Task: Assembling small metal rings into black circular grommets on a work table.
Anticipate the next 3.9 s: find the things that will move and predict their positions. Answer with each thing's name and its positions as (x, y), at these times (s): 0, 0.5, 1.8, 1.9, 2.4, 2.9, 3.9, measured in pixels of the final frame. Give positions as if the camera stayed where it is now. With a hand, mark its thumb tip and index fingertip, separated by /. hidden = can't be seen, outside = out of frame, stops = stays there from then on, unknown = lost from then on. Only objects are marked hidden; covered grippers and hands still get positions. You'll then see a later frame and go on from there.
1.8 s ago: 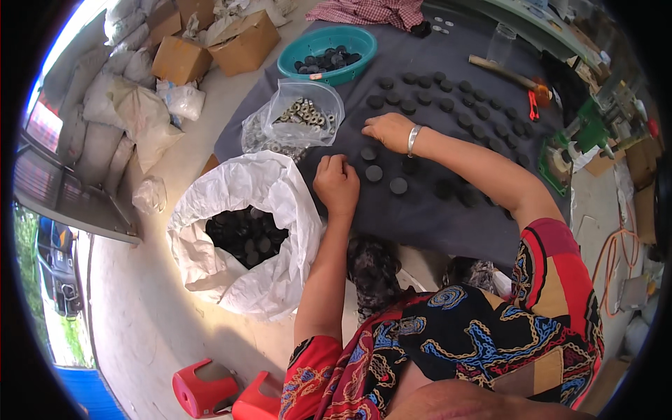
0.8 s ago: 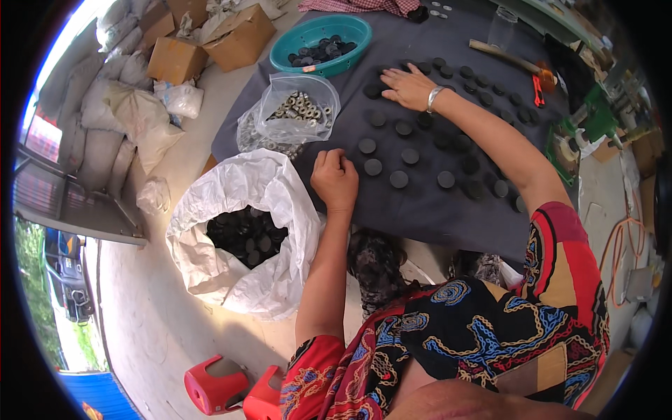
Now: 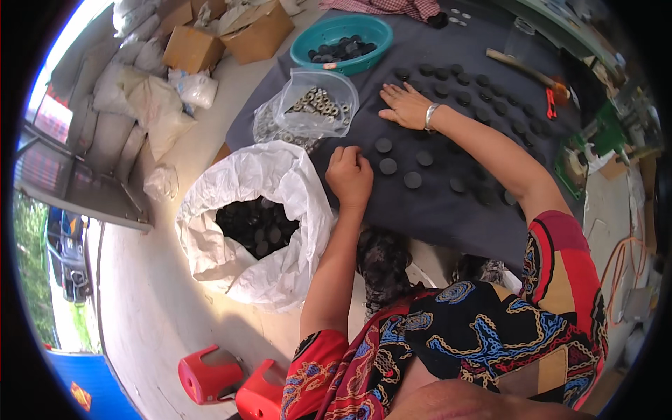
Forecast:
left hand: (358, 156)/(360, 151) (354, 157)/(353, 152) (354, 152)/(354, 148) (356, 150)/(356, 145) (374, 137)/(364, 125) (382, 135)/(369, 120) (424, 124)/(419, 122)
right hand: (381, 112)/(385, 90) (382, 71)/(388, 62) (453, 40)/(435, 46) (525, 76)/(497, 72) (565, 217)/(563, 214) (560, 220)/(559, 217) (554, 219)/(552, 215)

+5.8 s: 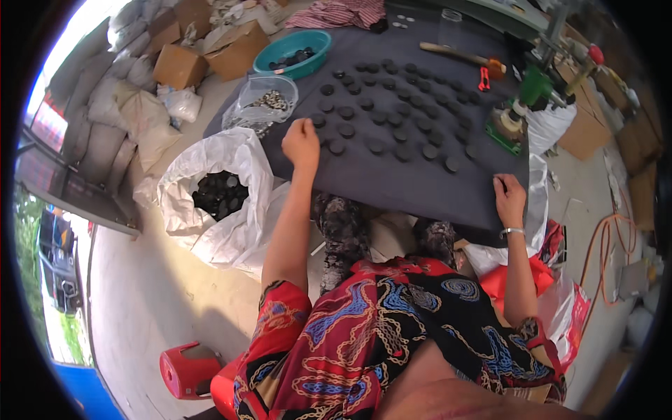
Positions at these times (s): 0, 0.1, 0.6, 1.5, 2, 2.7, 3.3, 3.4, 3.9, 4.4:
left hand: (312, 119)/(311, 120) (308, 132)/(306, 134) (314, 136)/(313, 134) (321, 129)/(315, 126) (323, 130)/(318, 130) stops
right hand: (498, 178)/(499, 177) (486, 164)/(487, 162) (405, 113)/(396, 109) (323, 151)/(308, 144) (292, 210)/(289, 210) stops

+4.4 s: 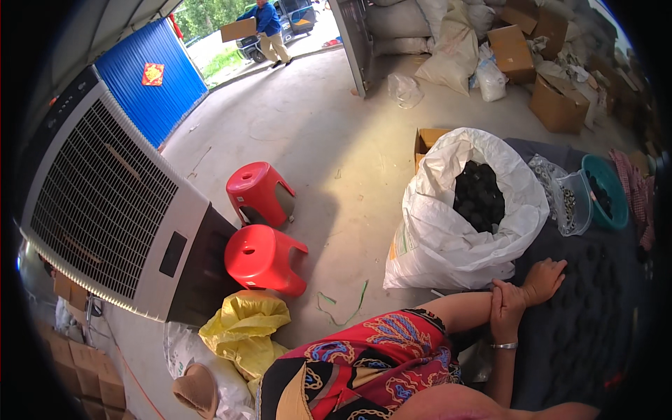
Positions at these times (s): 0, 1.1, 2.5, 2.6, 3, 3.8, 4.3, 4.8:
left hand: (561, 276)/(564, 262) (560, 271)/(563, 255) (557, 270)/(559, 255) (555, 268)/(558, 253) (554, 261)/(557, 250) unknown
right hand: (497, 289)/(495, 284) (497, 285)/(495, 280) (485, 322)/(493, 310) (489, 338)/(496, 331) outside/(531, 419) outside outside outside

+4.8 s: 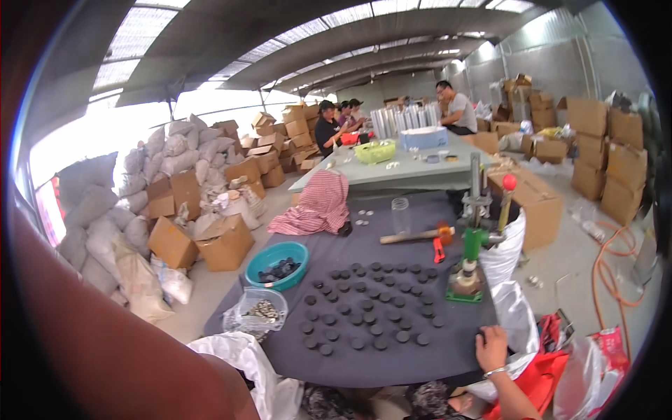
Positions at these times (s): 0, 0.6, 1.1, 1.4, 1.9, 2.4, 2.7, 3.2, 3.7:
black round grommet disc: (480, 335) (475, 335) (474, 340) (476, 344) (483, 327) (470, 290) (463, 272) (463, 281) (457, 282)
left hand: outside/(568, 397) (374, 291)/(349, 266) (397, 332)/(377, 315) (398, 337)/(378, 319) (393, 330)/(376, 314) (392, 330)/(375, 316) (396, 329)/(379, 314) (394, 327)/(383, 313) (462, 289)/(449, 264)
right hand: (479, 338)/(483, 331) (473, 335)/(476, 327) (471, 343)/(474, 330) (470, 349)/(474, 334) (476, 328)/(480, 318) (451, 258)/(466, 249) (458, 256)/(463, 251) (460, 271)/(466, 262) (529, 210)/(528, 204)

